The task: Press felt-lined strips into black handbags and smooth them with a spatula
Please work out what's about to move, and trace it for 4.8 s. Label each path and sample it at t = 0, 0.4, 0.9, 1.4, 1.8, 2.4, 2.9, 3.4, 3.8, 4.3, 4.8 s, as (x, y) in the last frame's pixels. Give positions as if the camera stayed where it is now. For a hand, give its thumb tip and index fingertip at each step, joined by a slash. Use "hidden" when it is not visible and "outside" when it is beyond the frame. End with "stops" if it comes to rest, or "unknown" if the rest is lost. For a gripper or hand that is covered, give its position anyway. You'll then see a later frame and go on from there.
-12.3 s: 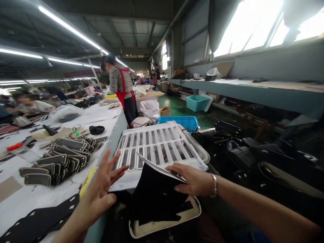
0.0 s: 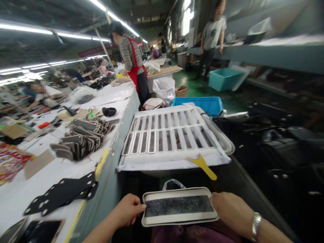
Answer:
felt-lined strip with cream border: (179, 206) (173, 208) (172, 209) (171, 209) (170, 211) (171, 210) (171, 207) (176, 207) (173, 207) (179, 208) (186, 209)
black handbag with cream trim: (180, 215) (174, 214) (173, 214) (172, 216) (171, 217) (172, 214) (172, 212) (177, 215) (175, 212) (179, 215) (185, 216)
left hand: (146, 207)/(138, 215) (196, 231)/(200, 204) (198, 238)/(198, 202) (197, 238)/(198, 202) outside/(197, 203) (194, 242)/(197, 204) outside/(188, 198) (143, 205)/(137, 209) (144, 202)/(144, 209) (158, 203)/(172, 195) (187, 200)/(195, 195)
right hand: (213, 203)/(213, 207) (210, 201)/(216, 211) (211, 202)/(220, 214) (210, 202)/(217, 211) (212, 197)/(215, 207) (209, 200)/(218, 209) (202, 203)/(213, 211) (202, 203)/(217, 210) (203, 202)/(217, 208) (206, 193)/(200, 189) (203, 192)/(201, 195)

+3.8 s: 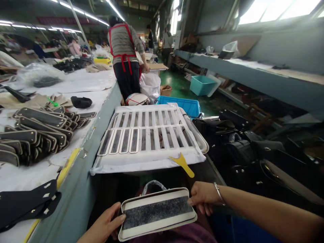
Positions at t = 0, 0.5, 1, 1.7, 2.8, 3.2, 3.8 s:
felt-lined strip with cream border: (157, 213) (163, 214) (170, 213) (171, 216) (159, 216) (156, 212) (150, 215)
black handbag with cream trim: (158, 219) (163, 222) (169, 222) (167, 225) (159, 225) (157, 220) (150, 223)
left hand: (125, 213)/(124, 219) (142, 212)/(156, 201) (171, 204)/(179, 197) (171, 206)/(179, 198) (147, 210)/(161, 201) (128, 208)/(142, 203) (120, 208)/(129, 207)
right hand: (186, 204)/(199, 207) (190, 195)/(184, 191) (187, 194)/(184, 196) (183, 198)/(184, 193) (158, 201)/(156, 203) (153, 201)/(148, 202) (134, 202)/(134, 208)

